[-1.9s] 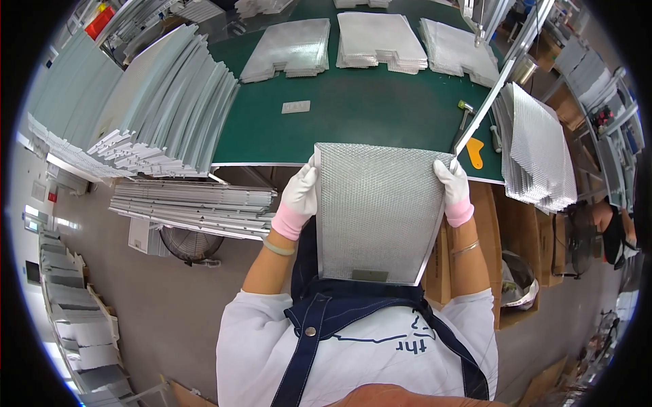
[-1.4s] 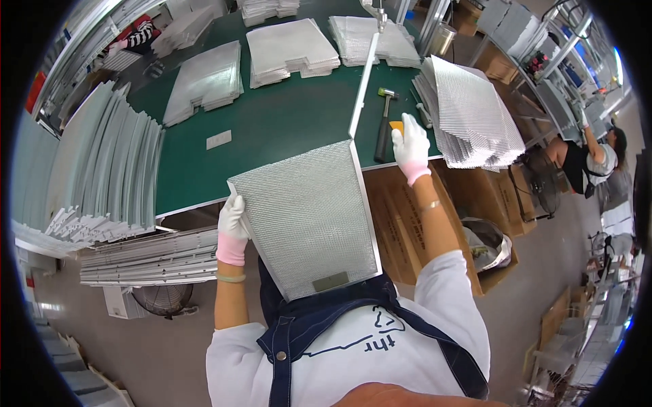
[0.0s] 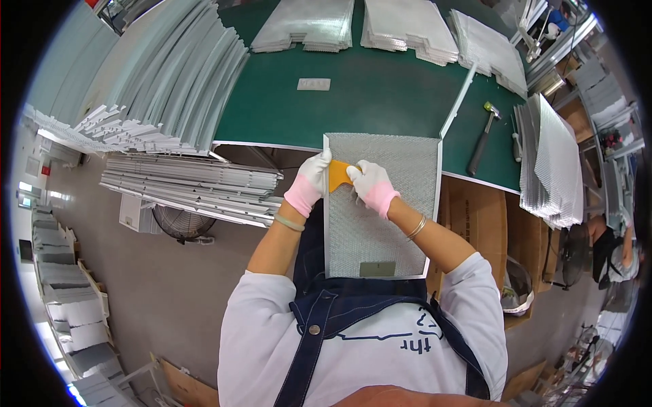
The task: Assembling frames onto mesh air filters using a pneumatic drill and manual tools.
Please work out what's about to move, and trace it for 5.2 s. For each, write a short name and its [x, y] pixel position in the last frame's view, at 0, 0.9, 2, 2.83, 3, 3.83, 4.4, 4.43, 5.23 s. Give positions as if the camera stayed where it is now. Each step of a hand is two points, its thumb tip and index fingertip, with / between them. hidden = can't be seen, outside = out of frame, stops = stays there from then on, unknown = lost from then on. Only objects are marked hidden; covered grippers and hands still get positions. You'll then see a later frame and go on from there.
aluminum-framed mesh filter: [382, 207] [382, 205] [405, 218] [415, 222] [413, 223] [416, 219] [412, 219] stops
orange plastic scraper: [339, 174] [512, 153] [499, 160] stops
left hand: [326, 150]/[340, 155] [335, 151]/[346, 153] [345, 143]/[353, 138] [363, 134]/[372, 134] [369, 136]/[375, 130] [397, 133]/[404, 130] [363, 127]/[366, 102] [365, 133]/[372, 111] [377, 158]/[369, 125]
right hand: [350, 169]/[354, 175] [504, 172]/[508, 167] [481, 178]/[473, 174] [484, 176]/[476, 169] [483, 179]/[474, 172] [459, 180]/[462, 168] [438, 167]/[444, 166] [438, 168]/[444, 166] [438, 169]/[444, 171]

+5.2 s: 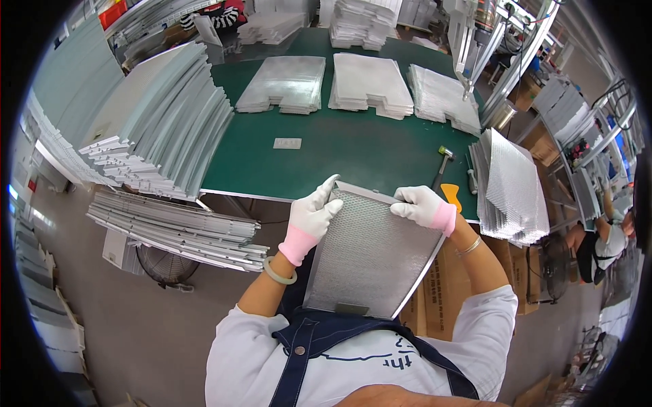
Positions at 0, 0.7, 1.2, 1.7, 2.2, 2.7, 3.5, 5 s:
aluminum-framed mesh filter: [371, 253] [375, 254] [371, 256] [369, 255] [368, 256] [360, 138] [342, 146] [338, 138]
green-tipped mallet with black handle: [440, 171] [440, 171] [440, 171] [440, 171] [440, 171] [438, 175] [434, 182] [485, 151]
left hand: [338, 203]/[332, 176] [342, 189]/[346, 177] [339, 201]/[345, 182] [339, 201]/[345, 179] [336, 198]/[340, 177] [451, 110]/[451, 110] [422, 173]/[401, 149] [418, 155]/[404, 136]
right hand: [392, 208]/[399, 210] [381, 205]/[379, 197] [375, 206]/[375, 198] [373, 204]/[380, 200] [371, 213]/[373, 199] [424, 150]/[427, 150] [429, 159]/[439, 163] [471, 144]/[475, 153]

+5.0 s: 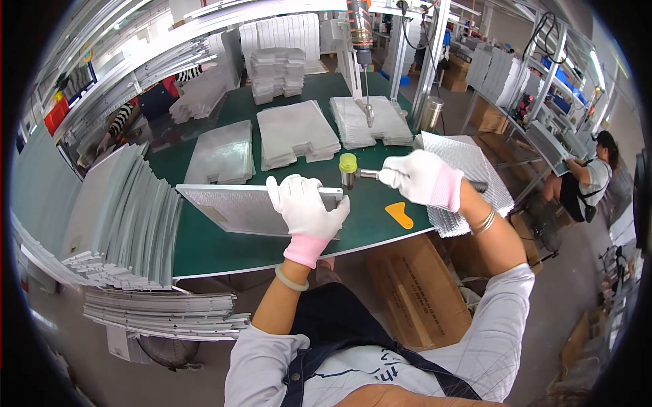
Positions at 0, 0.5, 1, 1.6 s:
green-tipped mallet with black handle: [392, 176] [387, 175] [386, 176] [371, 207]
right hand: [382, 171]/[393, 175] [378, 167]/[390, 171] [385, 177]/[386, 177] [361, 31]/[399, 9]

